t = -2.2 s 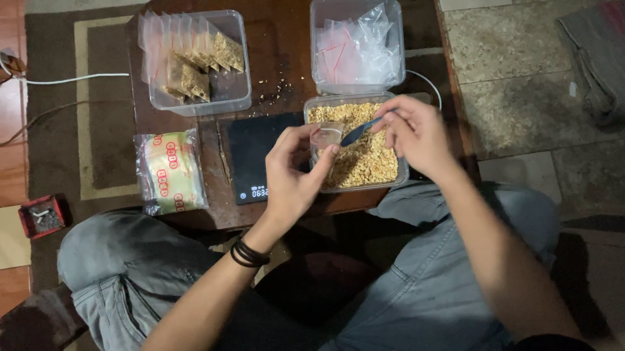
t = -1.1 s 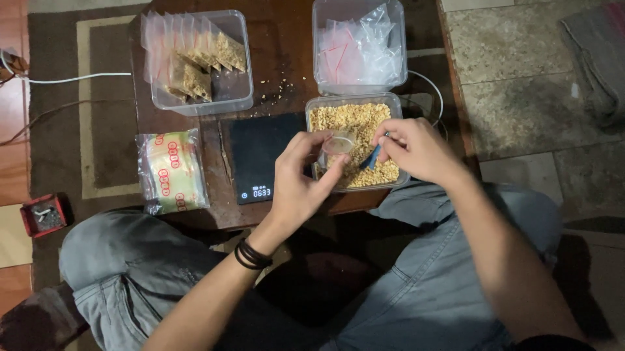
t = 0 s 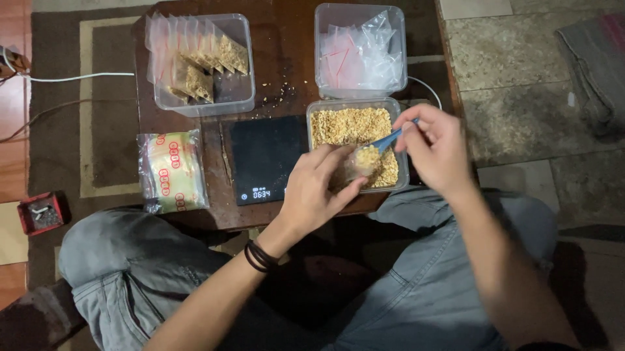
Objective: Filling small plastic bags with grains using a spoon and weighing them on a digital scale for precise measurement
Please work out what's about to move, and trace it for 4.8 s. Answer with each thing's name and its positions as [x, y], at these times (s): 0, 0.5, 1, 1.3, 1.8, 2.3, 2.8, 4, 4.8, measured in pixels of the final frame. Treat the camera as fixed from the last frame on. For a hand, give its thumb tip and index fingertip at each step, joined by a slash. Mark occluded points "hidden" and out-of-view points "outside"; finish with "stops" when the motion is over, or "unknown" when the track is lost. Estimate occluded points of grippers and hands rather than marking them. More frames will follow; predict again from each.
blue plastic spoon: [391, 138] [405, 123] [390, 147] [416, 134] stops
small zip bag of grains: [359, 164] [345, 159] [335, 152] [349, 146] [357, 143] [352, 141] [353, 139] [357, 142] [352, 155]
left hand: [364, 183]/[354, 150] [358, 171]/[345, 141] [344, 154]/[330, 143] [366, 171]/[335, 134] [361, 169]/[344, 156] [354, 161]/[341, 158] [359, 169]/[333, 172] [352, 165]/[341, 157] [347, 160]/[342, 159]
right hand: [406, 127]/[392, 127] [439, 110]/[424, 109] [377, 159]/[374, 130] [351, 168]/[355, 139] [354, 159]/[360, 142] [356, 154]/[363, 138] [348, 160]/[358, 143] [355, 164]/[357, 144] [348, 161]/[350, 144]

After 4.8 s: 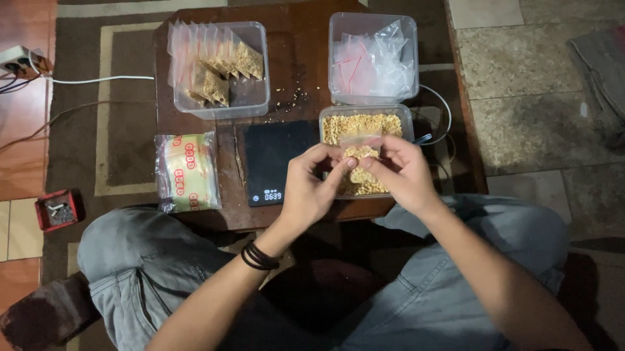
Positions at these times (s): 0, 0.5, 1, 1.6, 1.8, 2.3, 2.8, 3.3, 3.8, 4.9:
small zip bag of grains: [360, 158] [363, 159] [362, 160] [380, 162] [371, 164] [367, 156] [360, 158] [361, 163] [359, 170] [102, 75]
left hand: [356, 163]/[351, 162] [348, 176]/[361, 123] [343, 176]/[360, 129] [354, 169]/[350, 160] [355, 165]/[353, 163] [360, 165]/[350, 159] [363, 173]/[343, 169] [372, 183]/[340, 186] [364, 164]/[356, 160] [87, 70]/[95, 78]
right hand: [356, 164]/[359, 148] [377, 160]/[369, 147] [371, 163]/[365, 148] [383, 160]/[378, 149] [370, 165]/[366, 147] [365, 171]/[367, 140] [368, 166]/[369, 145] [367, 162]/[368, 149] [361, 159]/[361, 154] [215, 99]/[218, 85]

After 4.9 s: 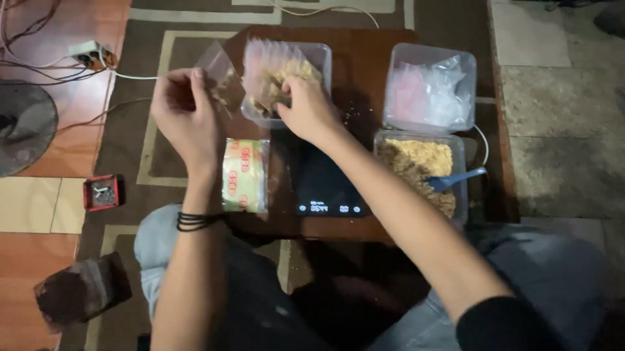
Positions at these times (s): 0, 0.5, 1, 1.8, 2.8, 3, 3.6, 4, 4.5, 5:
small zip bag of grains: [221, 80] [229, 90] [271, 99] [278, 102] [278, 102] [278, 102] [278, 102] hidden hidden hidden
small zip bag of grains: [268, 93] [285, 92] [385, 129] [404, 134] [375, 156] [368, 154] [259, 106] [268, 95] [272, 93] [279, 101]
left hand: [197, 72]/[201, 80] [214, 81]/[215, 86] [262, 92]/[255, 96] [389, 165]/[376, 161] [371, 149]/[369, 140] [363, 141]/[360, 141] [258, 106]/[253, 111] [272, 102]/[266, 107] [288, 98]/[268, 94] [272, 101]/[273, 109]
right hand: [282, 107]/[286, 95] [298, 89]/[296, 95] [393, 129]/[385, 128] [387, 153]/[395, 129] [366, 145]/[367, 134] [364, 141]/[366, 130] [312, 70]/[305, 57] [282, 96]/[279, 89] [288, 79]/[301, 93] [311, 85]/[312, 88]

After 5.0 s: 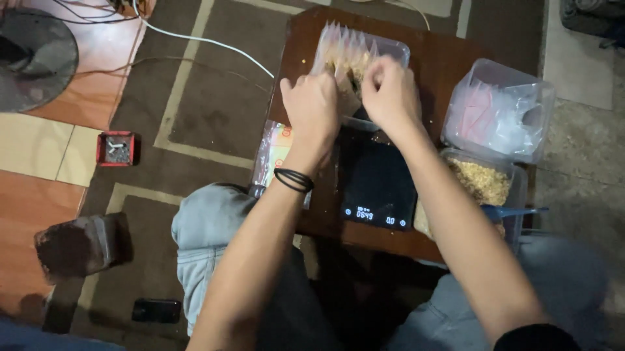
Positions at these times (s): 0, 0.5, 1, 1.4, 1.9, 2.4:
left hand: [327, 86]/[325, 95] [324, 100]/[309, 85] [330, 94]/[306, 72] [331, 88]/[307, 77] [328, 103]/[311, 73] [317, 110]/[306, 81]
right hand: [373, 78]/[372, 81] [356, 109]/[358, 97] [342, 95]/[359, 93] [340, 87]/[359, 92] [357, 108]/[371, 101] [387, 92]/[395, 77]

